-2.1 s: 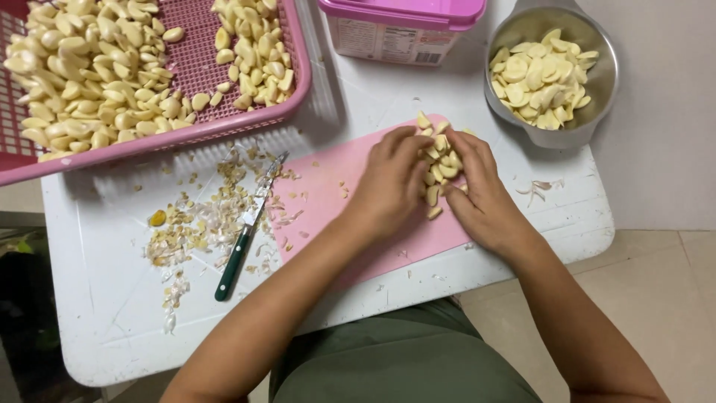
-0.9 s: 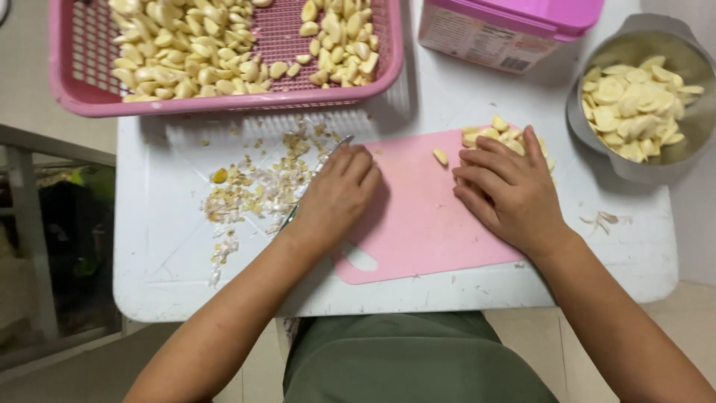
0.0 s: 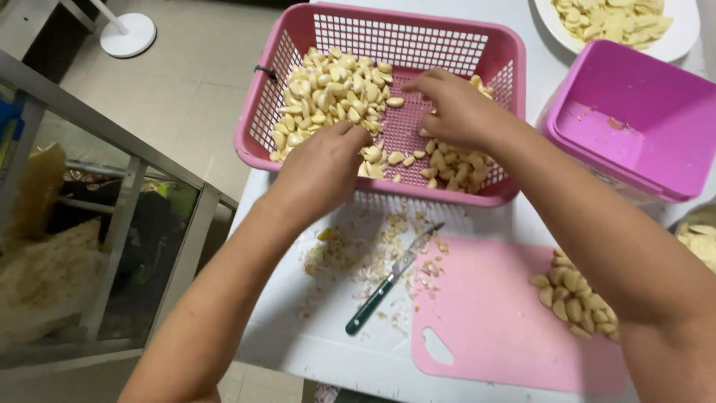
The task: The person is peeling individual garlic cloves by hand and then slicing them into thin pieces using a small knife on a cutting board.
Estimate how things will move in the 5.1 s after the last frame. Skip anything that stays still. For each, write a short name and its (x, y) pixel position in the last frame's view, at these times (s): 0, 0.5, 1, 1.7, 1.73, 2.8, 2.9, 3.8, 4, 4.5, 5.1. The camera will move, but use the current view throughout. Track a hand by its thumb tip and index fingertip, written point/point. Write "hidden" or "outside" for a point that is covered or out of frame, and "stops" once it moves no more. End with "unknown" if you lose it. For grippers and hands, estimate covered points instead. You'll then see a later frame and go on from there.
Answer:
handful of garlic cloves: hidden hidden hidden (376, 116) (376, 116) (376, 127) (373, 127) (360, 123) (360, 113) (324, 81) (510, 217)
left hand: (353, 159)/(366, 146) (346, 132)/(354, 131) (400, 154)/(400, 160) (382, 173)/(401, 165) (380, 173)/(401, 165) (357, 131)/(359, 123) (352, 124)/(360, 115) (353, 141)/(352, 113) (361, 123)/(354, 102) (309, 73)/(319, 74) (507, 204)/(512, 193)
right hand: (426, 118)/(398, 91) (401, 98)/(376, 66) (407, 109)/(379, 75) (383, 129)/(374, 84) (383, 129)/(373, 84) (367, 163)/(373, 108) (365, 161)/(371, 108) (346, 155)/(358, 112) (340, 146)/(352, 109) (309, 113)/(306, 84) (490, 238)/(495, 188)

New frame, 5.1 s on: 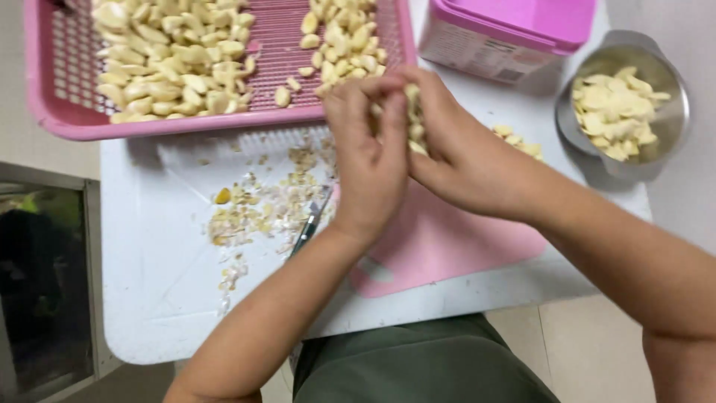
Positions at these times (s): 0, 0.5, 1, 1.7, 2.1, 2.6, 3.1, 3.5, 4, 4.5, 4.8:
handful of garlic cloves: (412, 118) (490, 181) (488, 171) (481, 178) stops
left hand: (392, 99)/(397, 86) (493, 174)/(495, 166) (491, 182)/(486, 152) (288, 59)/(301, 66) (289, 84)/(286, 88) (310, 73)/(311, 63) (303, 56)/(308, 53) (266, 102)/(271, 110) (262, 96)/(273, 99) (209, 52)/(219, 58) (225, 46)/(247, 45)
right hand: (384, 147)/(376, 84) (496, 197)/(492, 146) (492, 199)/(495, 162) (508, 181)/(505, 182) (515, 183)/(515, 182) (515, 182)/(518, 182) (515, 183)/(518, 185) (519, 184)/(518, 188) (524, 194)/(514, 183) (517, 185)/(515, 189) (517, 186)/(513, 184)

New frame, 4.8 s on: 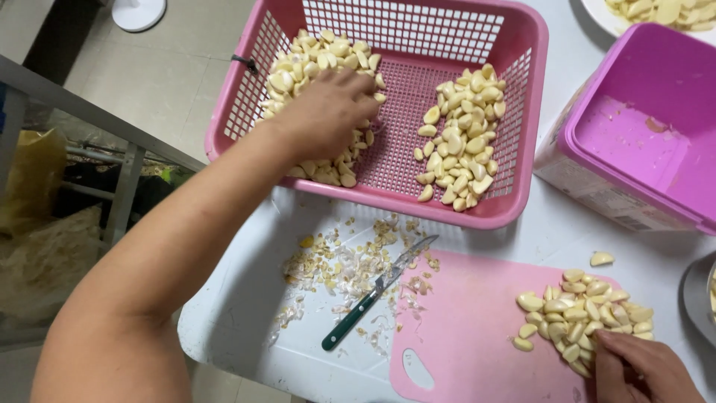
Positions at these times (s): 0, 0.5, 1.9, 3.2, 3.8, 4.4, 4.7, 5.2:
left hand: (354, 122)/(371, 124) (357, 115)/(362, 115) (395, 105)/(406, 96) (372, 75)/(371, 68) (474, 93)/(465, 96) (607, 341)/(609, 329) (605, 349)/(602, 341) (498, 157)/(508, 164)
right hand: (601, 343)/(596, 337) (599, 339)/(591, 336) (603, 338)/(605, 336) (600, 337)/(602, 338) (617, 333)/(610, 332) (643, 342)/(635, 321) (624, 336)/(630, 322) (626, 337)/(626, 336)

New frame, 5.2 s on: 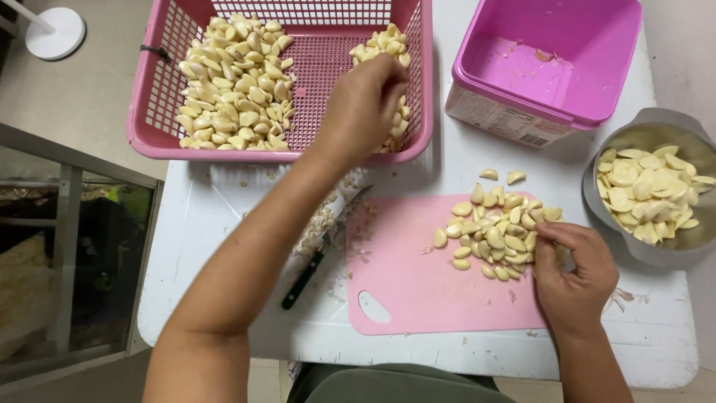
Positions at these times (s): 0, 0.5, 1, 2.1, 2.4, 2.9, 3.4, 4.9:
pale garlic clove: hidden hidden (473, 235) (450, 253) (447, 255) (445, 255) (446, 255) (441, 260)
left hand: (402, 94)/(411, 99) (374, 124)/(388, 109) (462, 251)/(458, 214) (431, 254)/(425, 210) (426, 255)/(431, 213) (425, 257)/(422, 214) (428, 259)/(418, 216) (423, 259)/(416, 226)
right hand: (541, 233)/(539, 231) (544, 235)/(543, 233) (483, 243)/(480, 224) (451, 260)/(456, 244) (447, 262)/(453, 245) (447, 263)/(453, 245) (446, 260)/(453, 246) (444, 269)/(451, 258)

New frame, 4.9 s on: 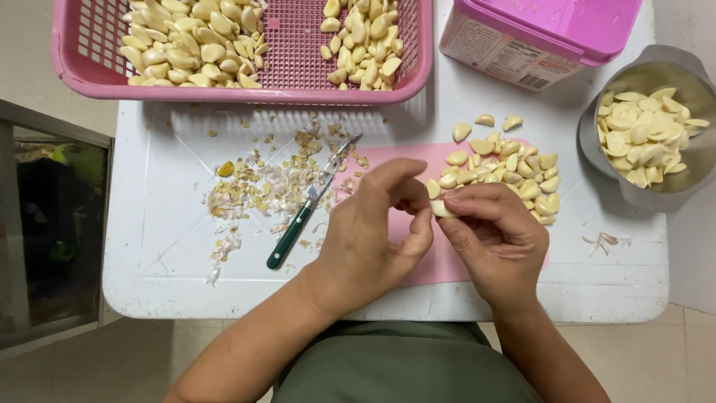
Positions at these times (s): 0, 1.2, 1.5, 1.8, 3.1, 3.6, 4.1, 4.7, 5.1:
small green-handled knife: (312, 200) (312, 200) (312, 200) (312, 200) (324, 186) (306, 198) (349, 233) (367, 249) (355, 226)
pale garlic clove: (441, 208) (449, 221) (447, 214) (444, 216) hidden hidden hidden hidden hidden
pale garlic clove: hidden hidden hidden hidden (433, 190) (429, 188) (445, 202) (483, 205) (523, 227)
left hand: (422, 208)/(418, 169) (421, 213)/(417, 167) (426, 220)/(430, 175) (423, 223)/(428, 166) (309, 193)/(314, 185) (285, 229)/(284, 207) (327, 265)/(328, 237) (346, 273)/(350, 251) (338, 258)/(343, 230)
right hand: (442, 219)/(450, 207) (452, 238)/(456, 206) (441, 229)/(449, 200) (435, 230)/(445, 201) unknown

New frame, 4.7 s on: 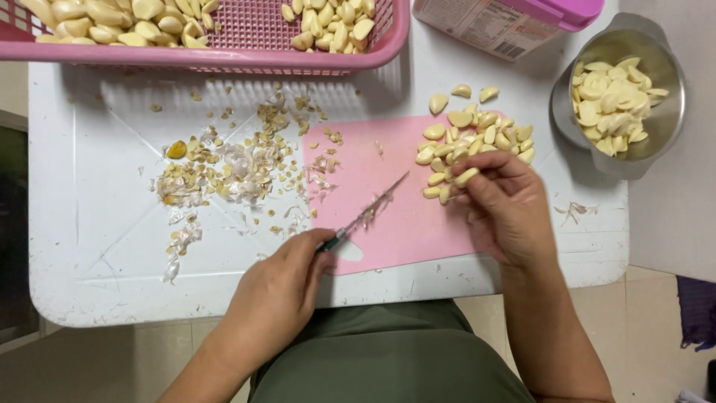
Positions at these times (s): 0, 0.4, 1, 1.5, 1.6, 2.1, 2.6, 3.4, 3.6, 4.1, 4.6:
small green-handled knife: (345, 231) (331, 206) (351, 185) (360, 198) (368, 200) (390, 205) (398, 205) (362, 183) (391, 205) (386, 205) (360, 183)
pale garlic clove: (465, 177) (506, 198) (498, 205) (428, 200) (423, 197) (403, 193) (408, 194) stops
left hand: (323, 257)/(327, 233) (314, 242)/(317, 212) (325, 232)/(331, 200) (347, 229)/(355, 201) (350, 225)/(363, 200) (381, 230)/(380, 207) (389, 231)/(398, 186) (362, 212)/(369, 171) (379, 232)/(386, 180) (378, 231)/(388, 190) (358, 213)/(370, 176)
right hand: (471, 180)/(474, 163) (483, 200)/(483, 196) (456, 208)/(456, 190) (434, 208)/(426, 193) (430, 205)/(423, 191) (415, 204)/(411, 189) (414, 209)/(417, 183) (416, 200)/(419, 185) (413, 199)/(414, 177) (413, 203)/(416, 182) (412, 201)/(417, 186)

